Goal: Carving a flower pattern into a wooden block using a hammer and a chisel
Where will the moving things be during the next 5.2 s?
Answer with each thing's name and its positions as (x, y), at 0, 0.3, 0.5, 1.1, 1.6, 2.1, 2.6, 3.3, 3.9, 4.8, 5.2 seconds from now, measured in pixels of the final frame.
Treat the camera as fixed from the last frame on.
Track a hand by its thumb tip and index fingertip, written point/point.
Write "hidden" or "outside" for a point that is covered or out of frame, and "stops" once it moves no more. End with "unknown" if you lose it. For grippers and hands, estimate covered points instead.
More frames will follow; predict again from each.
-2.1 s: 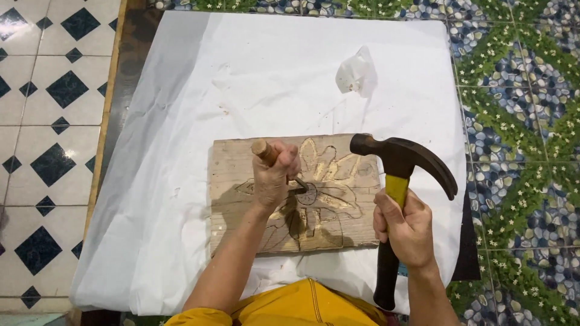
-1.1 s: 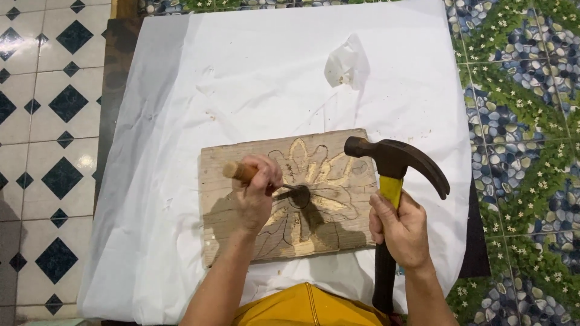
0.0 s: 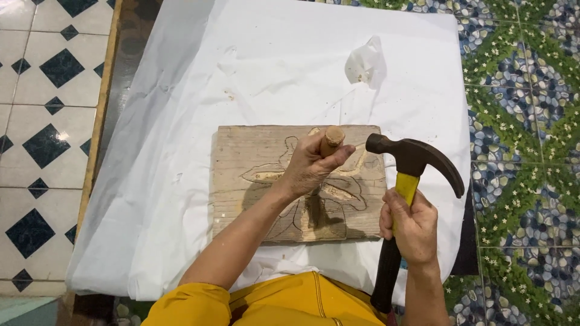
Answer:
claw hammer with yellow and black handle: (406, 185) (406, 185) (407, 185) (407, 181) (405, 181) (410, 177) (413, 192) (389, 192) (417, 188) (415, 185) (401, 198)
chisel with wooden handle: (326, 149) (327, 149) (330, 151) (317, 158) (323, 159) (325, 160) (325, 160) (324, 165) (312, 146) (325, 159) (323, 161)
left hand: (352, 150)/(338, 158) (352, 151)/(337, 159) (357, 154)/(341, 161) (351, 160)/(330, 172) (351, 156)/(328, 171) (351, 161)/(328, 172) (348, 161)/(320, 170) (348, 165)/(322, 181) (337, 142)/(323, 155) (350, 162)/(339, 173) (349, 158)/(321, 171)
right hand: (392, 191)/(384, 201) (392, 193)/(384, 203) (392, 192)/(384, 202) (391, 189)/(385, 201) (390, 188)/(381, 200) (392, 184)/(384, 200) (389, 202)/(393, 224) (371, 208)/(372, 222) (397, 195)/(395, 209) (394, 193)/(393, 205) (379, 204)/(380, 217)

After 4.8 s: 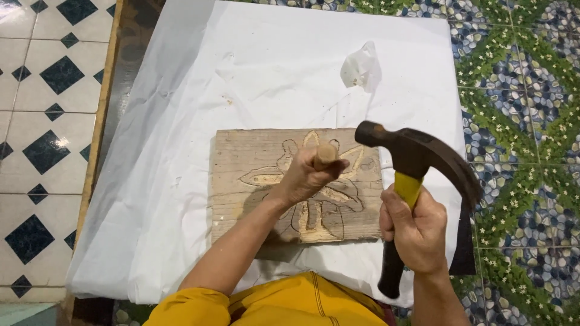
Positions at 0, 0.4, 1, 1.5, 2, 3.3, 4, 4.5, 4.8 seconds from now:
claw hammer with yellow and black handle: (407, 186) (394, 199) (426, 190) (405, 190) (406, 191) (400, 191) (384, 187) (368, 197) (383, 193)
chisel with wooden handle: (320, 162) (318, 163) (290, 142) (300, 154) (287, 161) (271, 170) (290, 174) (294, 169) (294, 163)
left hand: (345, 165)/(334, 176) (344, 160)/(317, 173) (306, 138)/(306, 138) (322, 148)/(312, 158) (304, 152)/(296, 164) (280, 165)/(276, 177) (307, 168)/(294, 185) (320, 164)/(295, 184) (320, 159)/(289, 173)
right hand: (387, 194)/(386, 206) (373, 205)/(374, 218) (405, 195)/(399, 206) (386, 197)/(385, 209) (387, 197)/(387, 209) (383, 196)/(382, 210) (367, 196)/(373, 212) (354, 217)/(345, 198) (368, 211)/(355, 195)

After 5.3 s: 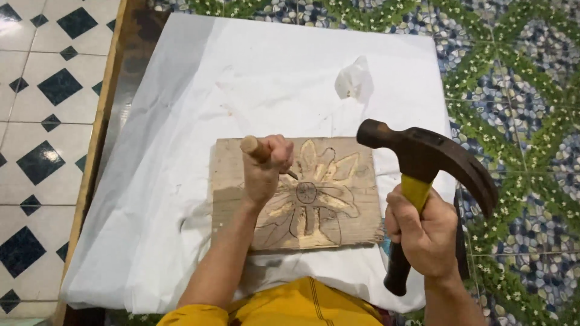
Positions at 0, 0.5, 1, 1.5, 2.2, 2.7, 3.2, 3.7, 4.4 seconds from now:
claw hammer with yellow and black handle: (414, 189) (402, 196) (399, 208) (398, 160) (422, 211) (414, 211) (412, 211) (411, 212) (406, 210)
chisel with wooden handle: (267, 158) (273, 146) (207, 176) (221, 225) (339, 153) (338, 152) (341, 150) (338, 155) (336, 163)
wooden block with flower carving: (295, 193) (295, 193) (299, 196) (310, 198) stops
left hand: (288, 146)/(279, 165) (296, 143)/(280, 157) (223, 176)/(214, 183) (240, 230)/(228, 228) (366, 163)/(351, 167) (364, 160)/(351, 167) (364, 155)/(352, 160) (362, 161)/(350, 163) (357, 170)/(351, 174)
right hand: (396, 196)/(393, 211) (381, 205)/(386, 212) (383, 213)/(380, 204) (389, 166)/(383, 163) (410, 213)/(404, 223) (403, 214)/(397, 225) (401, 213)/(397, 225) (401, 215)/(395, 224) (395, 212)/(392, 226)

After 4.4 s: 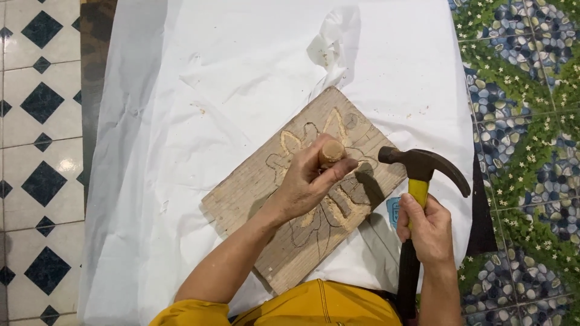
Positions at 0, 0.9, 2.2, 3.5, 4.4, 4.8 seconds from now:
claw hammer with yellow and black handle: (418, 191) (415, 204) (439, 191) (441, 150) (440, 153) (436, 156)
chisel with wooden handle: (326, 158) (342, 167) (324, 132) (331, 128) stops
left hand: (352, 165)/(346, 168) (368, 174)/(354, 176) (339, 128)/(343, 121) (349, 133)/(349, 126) (354, 134)/(344, 140) (358, 135)/(350, 142)
right hand: (406, 195)/(403, 211) (399, 210)/(402, 221) (418, 196)/(414, 208) (417, 151)/(406, 174) (418, 161)/(418, 171) (414, 163)/(414, 173)

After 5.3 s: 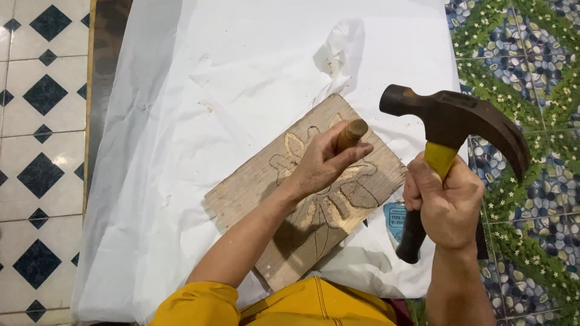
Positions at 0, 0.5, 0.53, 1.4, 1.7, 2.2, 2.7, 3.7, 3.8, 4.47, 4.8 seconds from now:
claw hammer with yellow and black handle: (440, 158) (437, 160) (437, 160) (440, 160) (451, 169) (448, 169) (457, 171) (450, 172) (450, 172) (444, 171) (454, 171)
chisel with wooden handle: (343, 143) (337, 135) (337, 135) (343, 139) (342, 137) (345, 139) (335, 115) (351, 140) stops
left hand: (368, 150)/(361, 150) (361, 140)/(354, 147) (361, 141)/(354, 147) (362, 148)/(365, 141) (365, 146)/(355, 150) (370, 147)/(353, 153) (358, 124)/(350, 122) (377, 146)/(375, 142) stops
right hand: (416, 159)/(414, 174) (414, 163)/(414, 179) (414, 163)/(413, 178) (422, 171)/(416, 179) (428, 173)/(427, 184) (426, 172)/(424, 187) (431, 174)/(432, 188) (427, 177)/(426, 190) (427, 176)/(426, 189) (423, 175)/(424, 196) (428, 173)/(426, 187)

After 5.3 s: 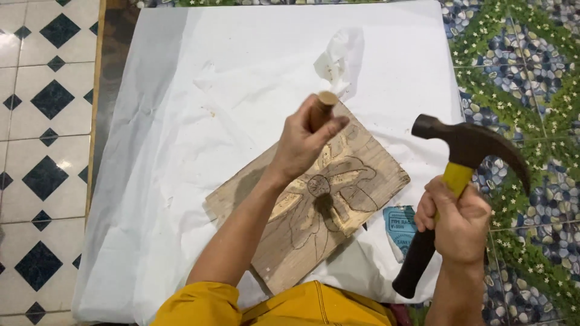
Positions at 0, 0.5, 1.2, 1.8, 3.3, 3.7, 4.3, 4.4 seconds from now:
claw hammer with yellow and black handle: (457, 177) (437, 185) (433, 185) (435, 189) (457, 184) (453, 183) (461, 185) (457, 186)
chisel with wooden handle: (318, 119) (287, 163) (305, 140) (338, 128) (355, 149) (359, 151) (344, 140) (344, 140)
left hand: (344, 122)/(338, 116) (312, 162)/(311, 161) (321, 135)/(318, 124) (352, 130)/(357, 127) (378, 157)/(376, 151) (379, 160)/(376, 153) (368, 146)/(367, 140) (367, 149)/(365, 144)
right hand: (435, 184)/(431, 196) (416, 188)/(414, 200) (417, 188)/(409, 198) (417, 194)/(411, 204) (430, 192)/(431, 202) (426, 185)/(428, 197) (437, 187)/(434, 203) (431, 190)/(432, 199)

